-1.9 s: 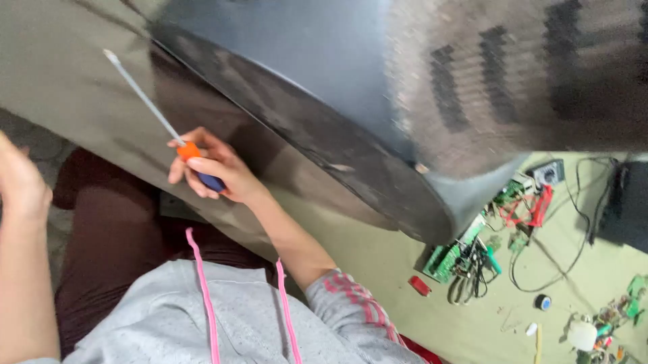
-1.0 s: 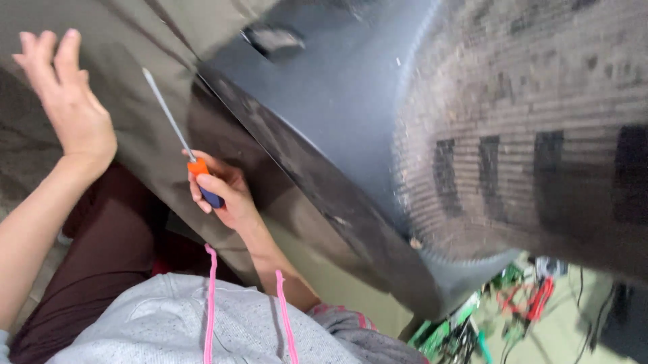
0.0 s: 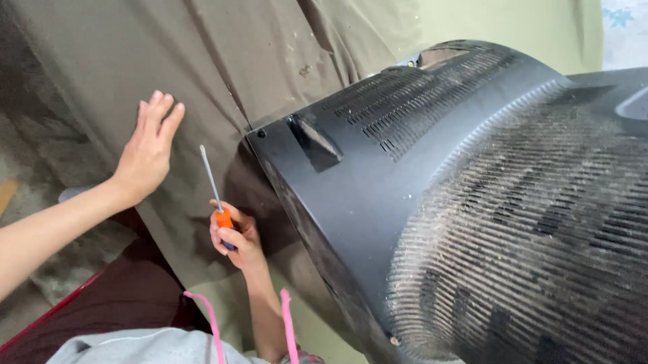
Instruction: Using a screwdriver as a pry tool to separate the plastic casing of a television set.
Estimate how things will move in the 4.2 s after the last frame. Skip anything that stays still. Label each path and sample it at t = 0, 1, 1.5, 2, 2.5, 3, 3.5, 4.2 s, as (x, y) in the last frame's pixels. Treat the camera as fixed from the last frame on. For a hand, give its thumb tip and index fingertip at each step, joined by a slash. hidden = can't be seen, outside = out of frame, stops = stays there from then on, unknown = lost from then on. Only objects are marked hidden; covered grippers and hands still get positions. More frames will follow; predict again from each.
orange and blue screwdriver: (222, 212) (322, 328) (363, 360) outside outside outside outside outside
left hand: (169, 137)/(179, 107) (290, 230)/(297, 228) (278, 191)/(275, 175) (338, 297)/(353, 298) (377, 295)/(378, 296) (317, 246)/(320, 252) unknown
right hand: (221, 234)/(214, 203) (331, 349)/(344, 337) (337, 363)/outside outside outside outside outside outside

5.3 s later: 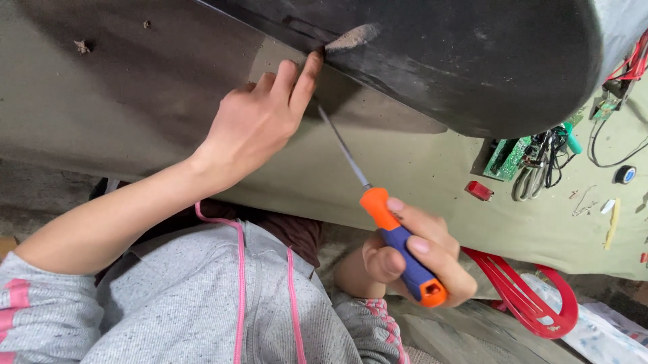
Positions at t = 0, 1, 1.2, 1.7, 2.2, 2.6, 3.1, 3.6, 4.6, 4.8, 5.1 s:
orange and blue screwdriver: (374, 196) (443, 81) (463, 51) (586, 29) (569, 26) (540, 1) (512, 21) (530, 19) (484, 22) (499, 17) (515, 10)
left hand: (284, 90)/(308, 45) (254, 90)/(269, 75) (329, 92)/(326, 66) (502, 42)/(541, 14) (505, 49)/outside (481, 33)/outside (496, 35)/outside (492, 44)/outside (499, 11)/(455, 9) (499, 21)/outside (483, 19)/outside
right hand: (398, 258)/(431, 249) (490, 36)/(641, 38) outside unknown

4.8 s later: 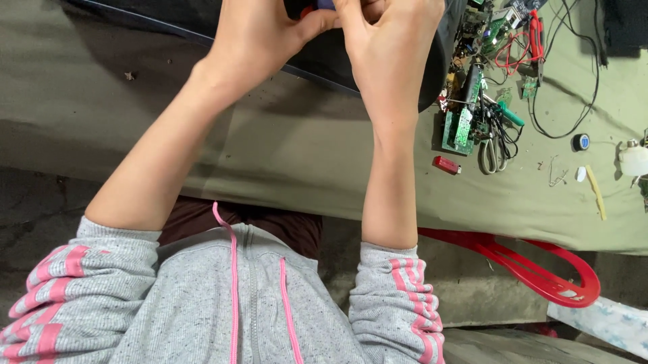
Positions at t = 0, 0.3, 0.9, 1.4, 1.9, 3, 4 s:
orange and blue screwdriver: (320, 6) (326, 2) (323, 14) (329, 6) outside (319, 13) (320, 19)
left hand: (336, 15)/(309, 1) (323, 14)/(324, 2) (333, 30)/outside (324, 28)/outside (328, 12)/outside (331, 29)/(316, 2) (325, 37)/outside
right hand: outside/(364, 21) outside/(353, 11) outside/(348, 6) outside outside outside (319, 1)/outside

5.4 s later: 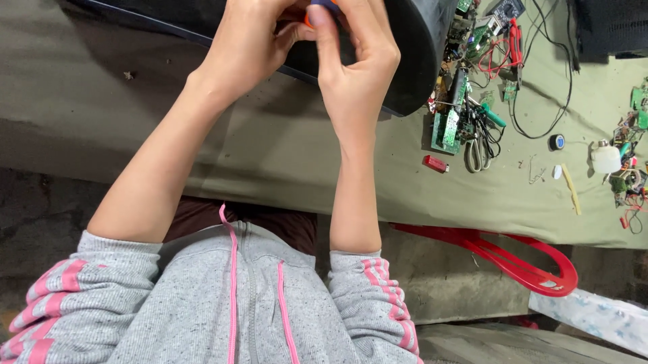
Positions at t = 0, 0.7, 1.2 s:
left hand: (304, 28)/(311, 12) (298, 25)/(299, 18) (319, 34)/(304, 16)
right hand: (319, 15)/outside (333, 13)/outside (321, 14)/outside

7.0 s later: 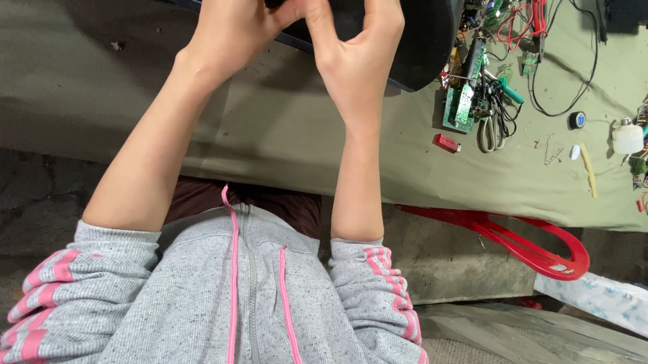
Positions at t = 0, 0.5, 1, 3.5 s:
right hand: outside outside outside (313, 1)/outside

